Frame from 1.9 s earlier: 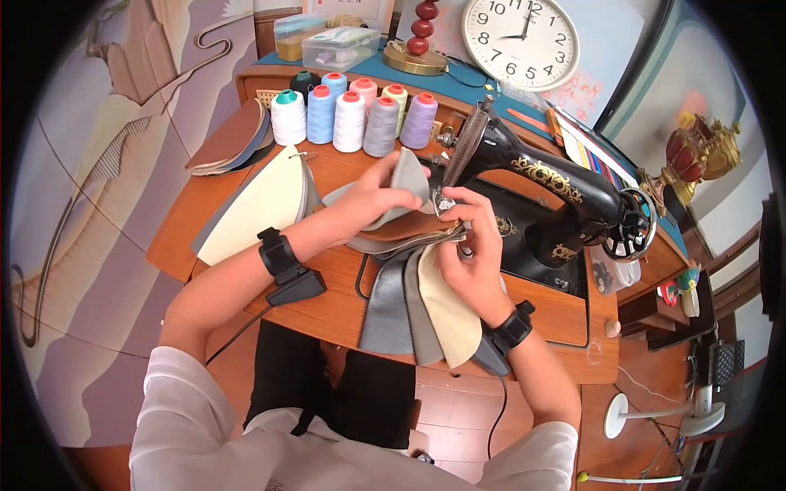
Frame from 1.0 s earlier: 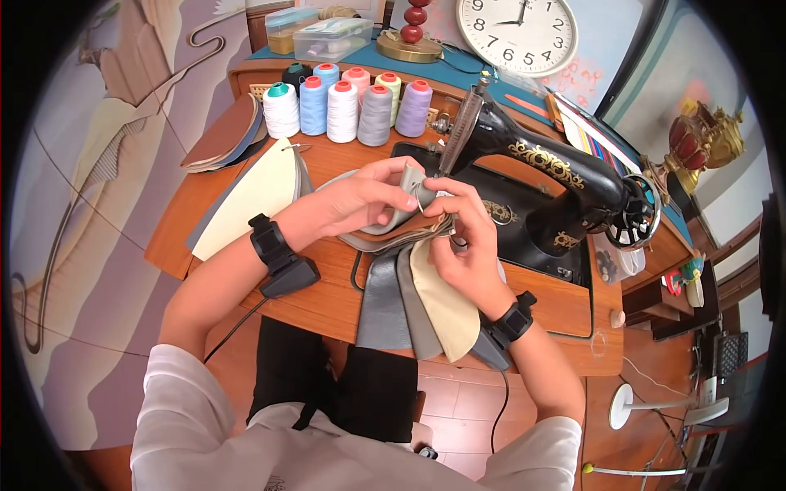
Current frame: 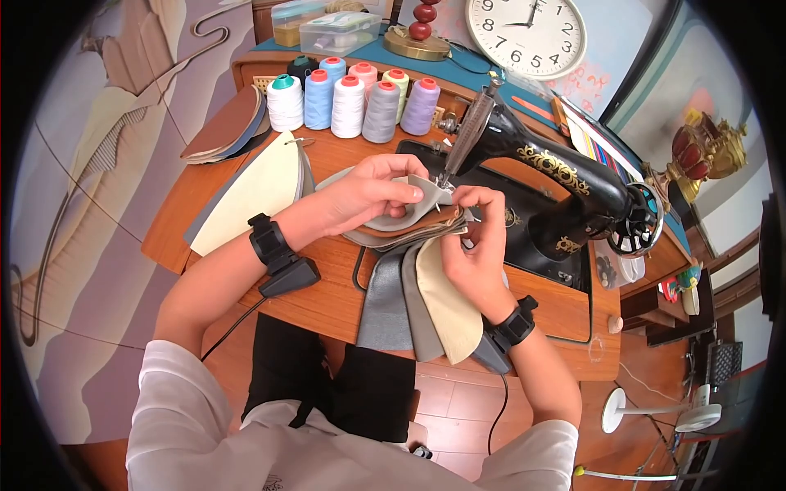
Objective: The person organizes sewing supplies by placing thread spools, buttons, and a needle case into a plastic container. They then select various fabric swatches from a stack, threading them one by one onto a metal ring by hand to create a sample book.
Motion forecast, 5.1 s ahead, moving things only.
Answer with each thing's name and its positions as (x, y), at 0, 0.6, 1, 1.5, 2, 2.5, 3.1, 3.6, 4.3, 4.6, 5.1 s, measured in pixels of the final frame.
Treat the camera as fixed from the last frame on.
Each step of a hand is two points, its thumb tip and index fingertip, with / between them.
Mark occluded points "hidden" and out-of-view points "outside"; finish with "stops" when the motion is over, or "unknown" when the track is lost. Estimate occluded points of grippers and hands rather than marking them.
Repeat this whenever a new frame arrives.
bundle of fabric swatches on a metal ring: (426, 282) (424, 285) (423, 288) (421, 287) (424, 285) (423, 286) (418, 290) (415, 291) (421, 274) (423, 272) (418, 265)
light gray fabric swatch: (411, 206) (409, 204) (406, 210) (406, 215) (413, 207) (410, 208) (405, 213) (402, 215) (413, 203) (415, 201) (410, 185)
left hand: (418, 194)/(423, 182) (419, 187)/(421, 181) (417, 185)/(426, 188) (419, 187)/(428, 188) (424, 180)/(426, 182) (421, 179)/(423, 183) (419, 180)/(424, 186) (422, 186)/(424, 192) (430, 233)/(443, 183) (427, 234)/(442, 184) (417, 212)/(432, 167)
right hand: (451, 229)/(451, 205) (439, 232)/(433, 198) (441, 242)/(426, 210) (444, 242)/(429, 210) (449, 237)/(438, 207) (444, 236)/(431, 200) (437, 243)/(419, 208) (436, 240)/(419, 210) (450, 218)/(462, 183) (452, 218)/(462, 184) (453, 200)/(491, 174)

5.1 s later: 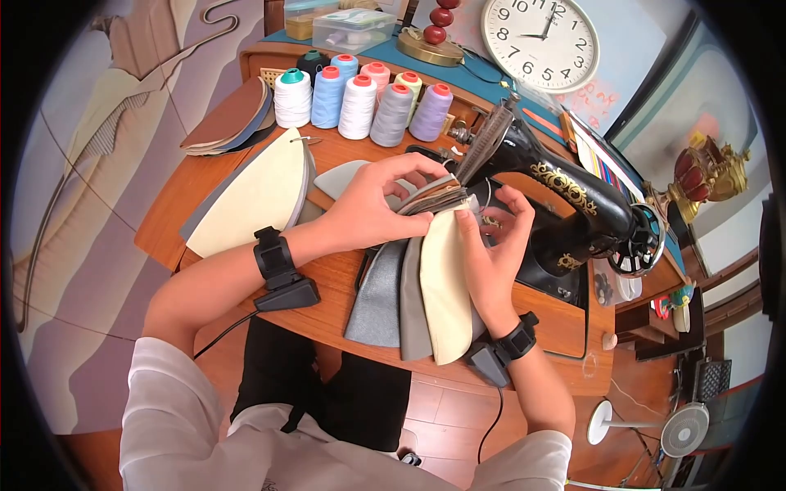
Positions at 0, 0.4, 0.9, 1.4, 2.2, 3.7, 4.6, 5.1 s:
bundle of fabric swatches on a metal ring: (424, 277) (423, 277) (419, 283) (419, 277) (405, 228) (392, 255) (384, 272) (394, 259)
light gray fabric swatch: (421, 194) (419, 194) (420, 212) hidden hidden hidden hidden hidden
left hand: (427, 223)/(445, 178) (426, 222)/(442, 183) (422, 239)/(445, 209) (424, 218)/(439, 176) (397, 149)/(427, 145) (410, 175)/(416, 174) (391, 178)/(414, 164) (437, 186)/(429, 157)
right hand: (463, 212)/(503, 188) (458, 218)/(490, 181) (456, 242)/(468, 178) (457, 229)/(489, 174) (430, 246)/(443, 211) (435, 232)/(425, 218) (426, 250)/(413, 220) (439, 244)/(425, 213)

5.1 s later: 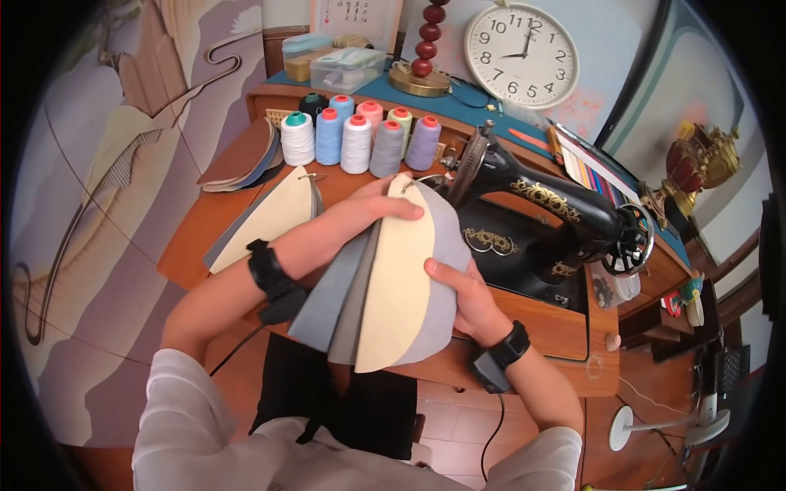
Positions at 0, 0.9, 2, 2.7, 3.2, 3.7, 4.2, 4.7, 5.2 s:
bundle of fabric swatches on a metal ring: (393, 276) (390, 262) (242, 182) (257, 221) (264, 227) (304, 238) (302, 229) (268, 229) (270, 238)
left hand: (423, 211)/(419, 186) (382, 217)/(382, 209) (223, 145)/(249, 153) (246, 190)/(267, 181) (253, 186)/(261, 163) (315, 289)/(327, 246) (292, 310)/(315, 294) (203, 239)/(207, 230) (292, 241)/(301, 206)
right hand: (430, 260)/(418, 235) (434, 240)/(413, 232) (440, 248)/(408, 241) (438, 251)/(412, 246) (463, 232)/(460, 232) (478, 255)/(479, 246) stops

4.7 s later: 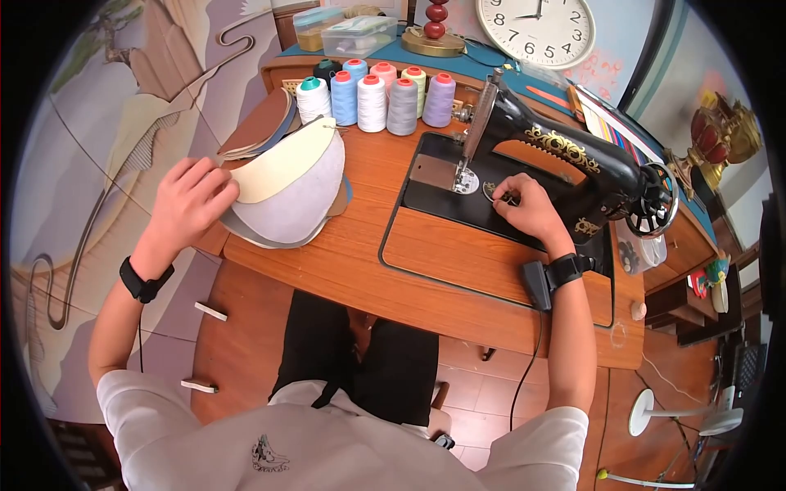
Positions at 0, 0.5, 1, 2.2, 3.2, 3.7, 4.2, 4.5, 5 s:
brown leather swatch: (258, 124) (258, 124) (258, 124) (260, 122) (257, 56) (464, 250) (475, 252) (473, 248) (466, 242)
metal binder ring: (507, 198) (508, 197) (509, 200) (483, 184) (482, 198) (487, 192) (492, 186) (490, 183) (484, 173)
left hand: (219, 195)/(222, 186) (305, 192)/(314, 158) (330, 196)/(323, 174) (255, 131)/(237, 122) (245, 36)/(249, 41) (456, 251)/(464, 223) (462, 197)/(472, 176) (452, 190)/(469, 167) (432, 178)/(443, 173)
right hand: (499, 204)/(501, 198) (501, 205)/(501, 201) (508, 202)/(509, 202) (484, 187)/(490, 198) (478, 195)/(479, 199) (471, 181)/(466, 198) (472, 191)/(477, 207) (474, 191)/(480, 204) (473, 182)/(477, 190)

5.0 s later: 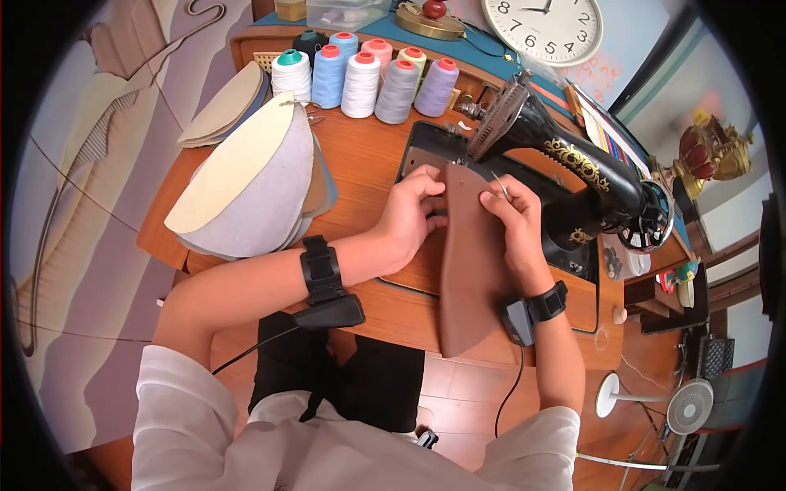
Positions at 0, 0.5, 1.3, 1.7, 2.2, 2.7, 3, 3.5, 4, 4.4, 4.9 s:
metal binder ring: (500, 185) (498, 177) (471, 199) (483, 192) (485, 194) (488, 196) hidden hidden hidden hidden hidden
left hand: (437, 184)/(449, 177) (449, 185)/(446, 186) (448, 181)/(448, 177) (459, 195)/(465, 186) (452, 182)/(458, 177) unknown
right hand: (481, 191)/(485, 200) (500, 181)/(496, 186) (475, 207)/(478, 216) (480, 195)/(483, 185) (476, 196)/(475, 180) (477, 195)/(479, 173) (483, 190)/(485, 163) (489, 196)/(474, 184) (497, 198)/(475, 191) (498, 202)/(477, 195) (492, 204)/(479, 199)

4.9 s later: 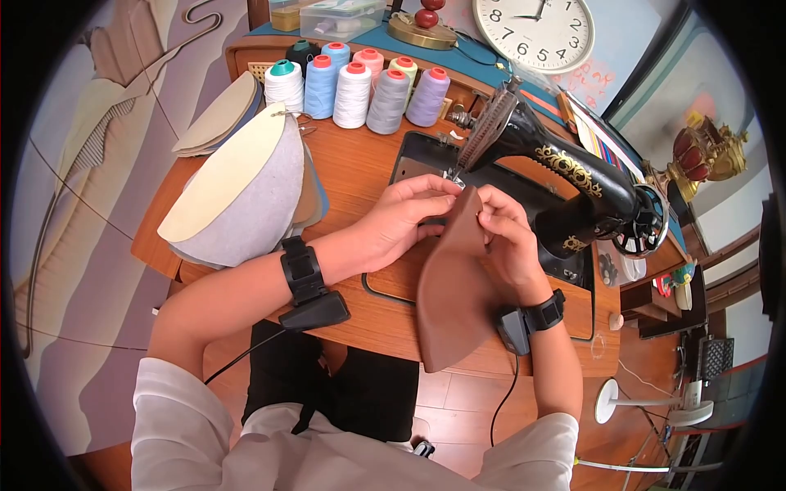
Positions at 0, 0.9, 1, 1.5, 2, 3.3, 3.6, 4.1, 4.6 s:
brown leather swatch: (457, 281) (439, 269) (438, 270) (435, 273) (434, 276) (451, 289) (455, 291) (454, 279) (446, 291)
metal binder ring: hidden (474, 187) (474, 190) (473, 194) (469, 193) (459, 195) (469, 205) (464, 200) (462, 201)
left hand: (450, 197)/(454, 191) (456, 207)/(460, 180) (453, 206)/(459, 179) (449, 202)/(454, 182) (451, 210)/(467, 192) (439, 182)/(445, 167) (458, 202)/(460, 188) (618, 410)/(586, 379) (489, 399)/(452, 388)
right hand: (482, 213)/(469, 209) (465, 201)/(479, 178) (466, 205)/(478, 180) (474, 202)/(471, 177) (471, 208)/(467, 177) (467, 214)/(469, 202) (468, 216)/(466, 206) (466, 214)/(460, 204) (465, 215)/(459, 206)

